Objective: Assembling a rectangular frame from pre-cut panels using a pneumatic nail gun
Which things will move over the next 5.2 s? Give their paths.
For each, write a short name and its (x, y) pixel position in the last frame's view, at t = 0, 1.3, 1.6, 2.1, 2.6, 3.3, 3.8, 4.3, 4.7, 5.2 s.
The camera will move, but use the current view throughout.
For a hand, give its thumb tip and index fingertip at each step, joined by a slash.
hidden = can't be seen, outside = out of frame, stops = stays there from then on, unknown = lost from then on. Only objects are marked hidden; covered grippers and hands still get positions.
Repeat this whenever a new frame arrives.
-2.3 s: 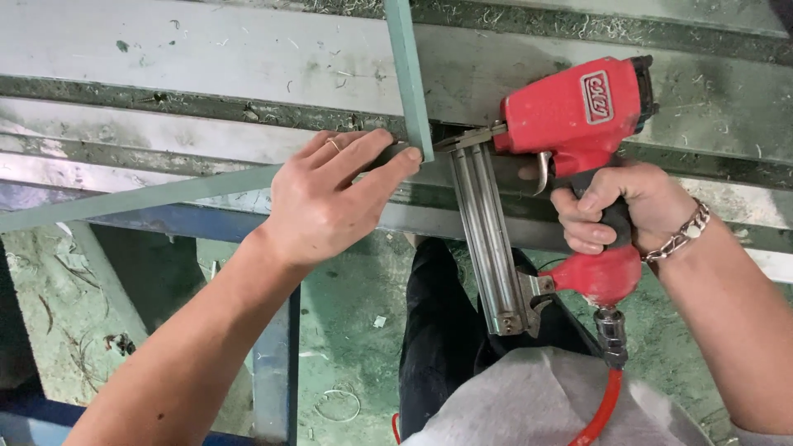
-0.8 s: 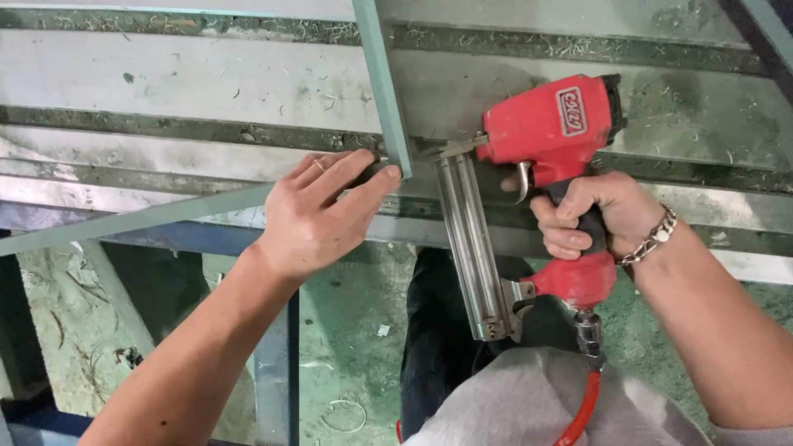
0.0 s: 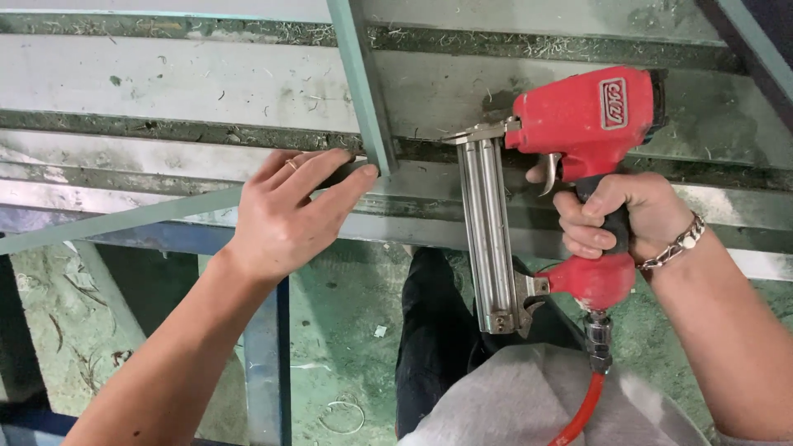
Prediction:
red pneumatic nail gun: (570, 167) (532, 173) (573, 144) (576, 151) (573, 151) (576, 138) (581, 138) (577, 145) (569, 141) (566, 142)
dark panel with green edges and white label: (180, 208) (159, 212) (171, 212) (171, 212) (171, 212) (171, 212) (171, 212) (171, 212) (181, 241) (165, 319)
L-shaped pair of joined green-edged panels: (357, 62) (357, 62) (357, 62) (354, 76) (355, 81) (390, 63) (394, 57) (389, 69) stops
left hand: (355, 170)/(370, 178) (366, 181)/(368, 176) (373, 181)/(371, 176) (383, 137)/(334, 165) (375, 131)/(322, 162) (429, 134)/(396, 117) (440, 142)/(395, 94) (453, 127)/(392, 83) (344, 197)/(292, 210) (380, 150)/(307, 202)
right hand: (594, 213)/(530, 185) (552, 223)/(487, 200) (584, 185)/(529, 161) (582, 194)/(588, 209) (582, 193)/(593, 202) (581, 175)/(587, 184) (589, 178)/(543, 164) (579, 180)/(594, 189) (554, 166)/(561, 169) (561, 150)/(610, 157)

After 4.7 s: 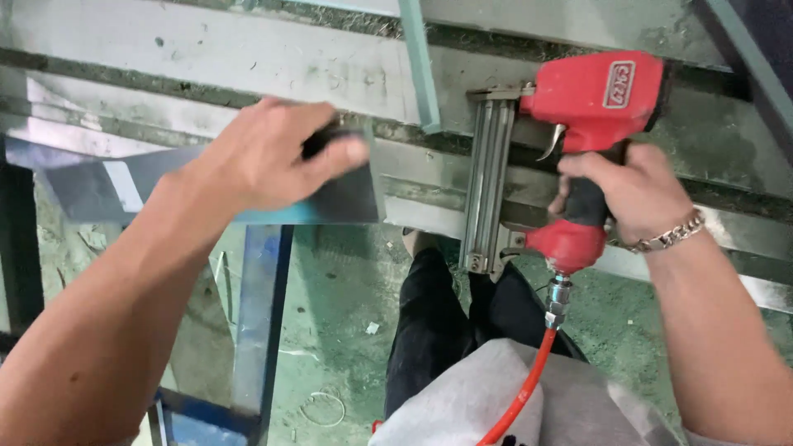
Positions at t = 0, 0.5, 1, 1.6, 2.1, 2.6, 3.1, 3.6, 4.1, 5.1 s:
red pneumatic nail gun: (576, 142) (573, 142) (580, 145) (642, 204) (769, 156) (475, 42) hidden hidden (627, 161) (595, 91)
dark panel with green edges and white label: (204, 183) (180, 251) (118, 157) (160, 142) (121, 141) (138, 107) (113, 112) (128, 103) (141, 128) (165, 114)
L-shaped pair of joined green-edged panels: (418, 50) (418, 50) (418, 50) (418, 50) (418, 50) (418, 50) (418, 50) (418, 50) (418, 50) outside
left hand: (359, 153)/(310, 165) (397, 118)/(324, 155) (308, 128)/(225, 130) (359, 200)/(295, 174) (359, 201)/(302, 172) (356, 116)/(333, 85) (342, 115)/(324, 101) (350, 116)/(326, 114) (350, 134)/(333, 115) (374, 108)/(362, 75)
right hand: (559, 165)/(566, 169) (567, 147)/(615, 162) (574, 165)/(588, 156) (662, 243)/(616, 205) (741, 187)/(695, 134) (416, 163)/(424, 247) unknown

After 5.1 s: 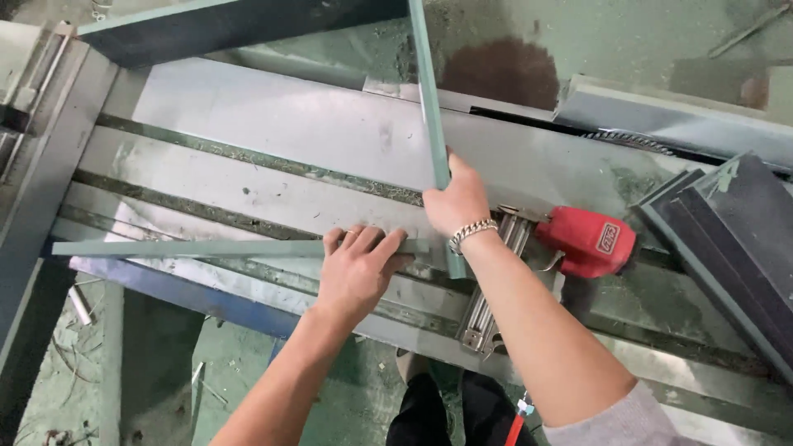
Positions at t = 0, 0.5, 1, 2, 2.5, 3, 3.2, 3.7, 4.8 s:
dark panel with green edges and white label: (242, 249) (248, 239) (312, 232) (332, 261) (304, 248) (300, 247) (316, 243) (337, 244) (351, 245)
L-shaped pair of joined green-edged panels: (431, 105) (455, 112) (474, 204) (446, 244) (427, 244) (441, 226) (453, 223) (462, 212) (467, 206)
left hand: (408, 257)/(403, 235) (411, 251)/(405, 235) (444, 252)/(436, 238) (453, 262)/(421, 249) (431, 261)/(404, 243) (434, 265)/(411, 238) (448, 267)/(428, 242) (449, 277)/(466, 220) (473, 245)/(479, 235)
right hand: (427, 197)/(439, 154) (445, 175)/(459, 147) (465, 274)/(489, 275) (451, 270)/(487, 269) (465, 265)/(466, 259) (467, 267)/(478, 255) (474, 265)/(500, 272) (475, 264)/(493, 266) (491, 264)/(466, 248)

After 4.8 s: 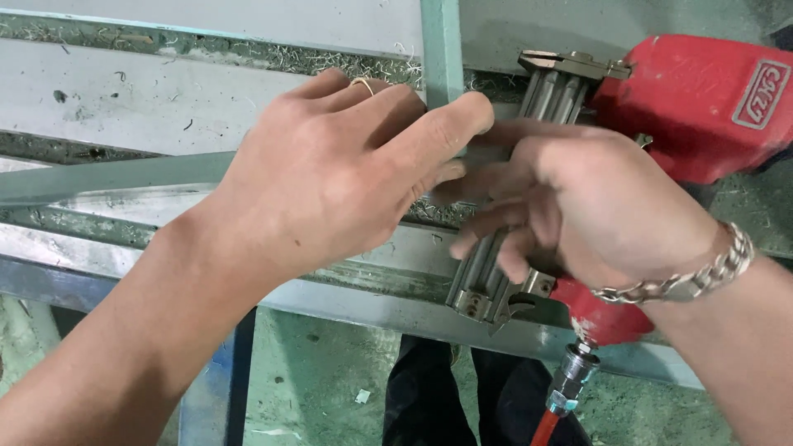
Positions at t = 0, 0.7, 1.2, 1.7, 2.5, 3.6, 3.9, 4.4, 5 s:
red pneumatic nail gun: (682, 142) (682, 142) (682, 142) (682, 142) (682, 142) (682, 142) (682, 142) (648, 185) (663, 197)
dark panel with green edges and white label: (186, 171) (175, 175) (171, 179) (184, 172) (192, 173) (202, 161) (204, 161) (205, 144) (169, 130)
L-shaped pair of joined green-edged panels: (442, 50) (442, 69) (442, 71) (439, 68) (433, 72) (422, 64) (420, 65) (419, 35) (419, 35)
left hand: (462, 140)/(471, 114) (442, 172)/(412, 123) (397, 148)/(419, 163) (394, 145)/(424, 163) (377, 141)/(419, 164) (382, 145)/(418, 158) (383, 145)/(421, 164) (376, 163)/(421, 165) (394, 183)/(419, 161)
right hand: (500, 175)/(450, 149) (435, 180)/(477, 183) (430, 186)/(484, 187) (428, 180)/(472, 187) (423, 185)/(471, 185) (436, 176)/(469, 207) (430, 180)/(467, 200) (670, 217)/(677, 194) (693, 230)/(580, 213)

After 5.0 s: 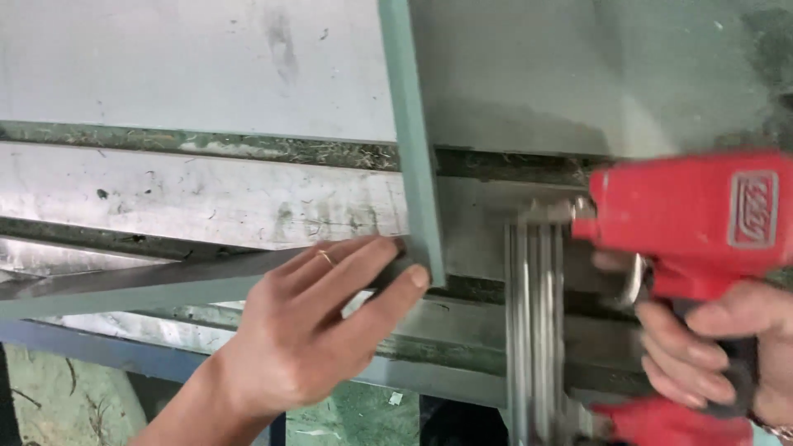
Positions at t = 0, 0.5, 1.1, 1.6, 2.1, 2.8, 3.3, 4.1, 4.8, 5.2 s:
red pneumatic nail gun: (669, 273) (633, 281) (638, 287) (661, 307) (655, 303) (635, 305) (614, 296) (657, 333) (642, 310) (645, 307)
dark panel with green edges and white label: (192, 285) (219, 267) (202, 267) (148, 300) (179, 295) (209, 295) (217, 286) (210, 285) (216, 282) (209, 280)
left hand: (396, 285)/(415, 277) (393, 320)/(425, 286) (393, 296)/(427, 277) (405, 286)/(423, 275) (235, 303)/(206, 262) (217, 270)/(186, 300) (229, 263)/(183, 293) (223, 277)/(188, 285) (207, 266)/(183, 285) (212, 274)/(183, 285)
right hand: (699, 314)/(587, 277) (650, 329)/(569, 296) (643, 334)/(573, 319) (681, 349)/(575, 304) (692, 370)/(581, 321) (726, 377)/(591, 330) (749, 391)/(612, 342) (685, 397)/(587, 357) (657, 364)/(567, 336) (658, 366)/(585, 340)

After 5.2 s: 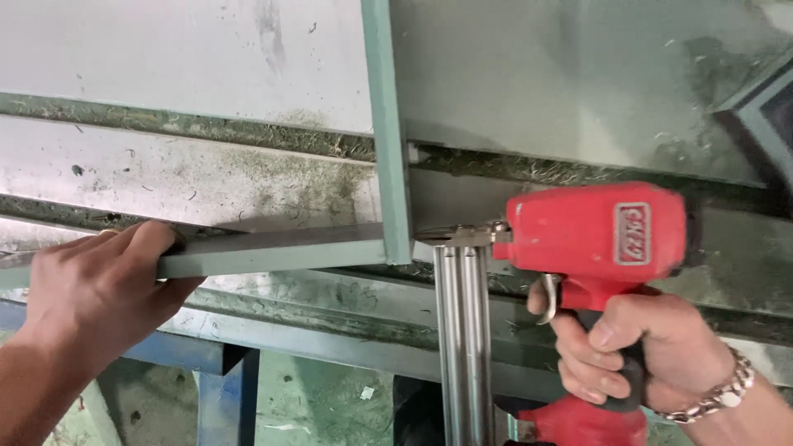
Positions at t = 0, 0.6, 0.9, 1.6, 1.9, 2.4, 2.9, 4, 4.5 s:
red pneumatic nail gun: (582, 285) (582, 260) (587, 272) (592, 284) (592, 284) (547, 426) outside outside hidden
dark panel with green edges and white label: (186, 259) (114, 263) stops
left hand: (189, 253)/(159, 262) (273, 329)/(194, 280) (357, 209)/(359, 230) (351, 204)/(360, 208) (347, 206)/(355, 216) outside outside outside outside
right hand: (593, 338)/(536, 319) (583, 280)/(572, 276) (574, 297)/(622, 323) (741, 369)/(743, 328) (645, 344)/(657, 310) (507, 394)/(531, 383) outside outside outside

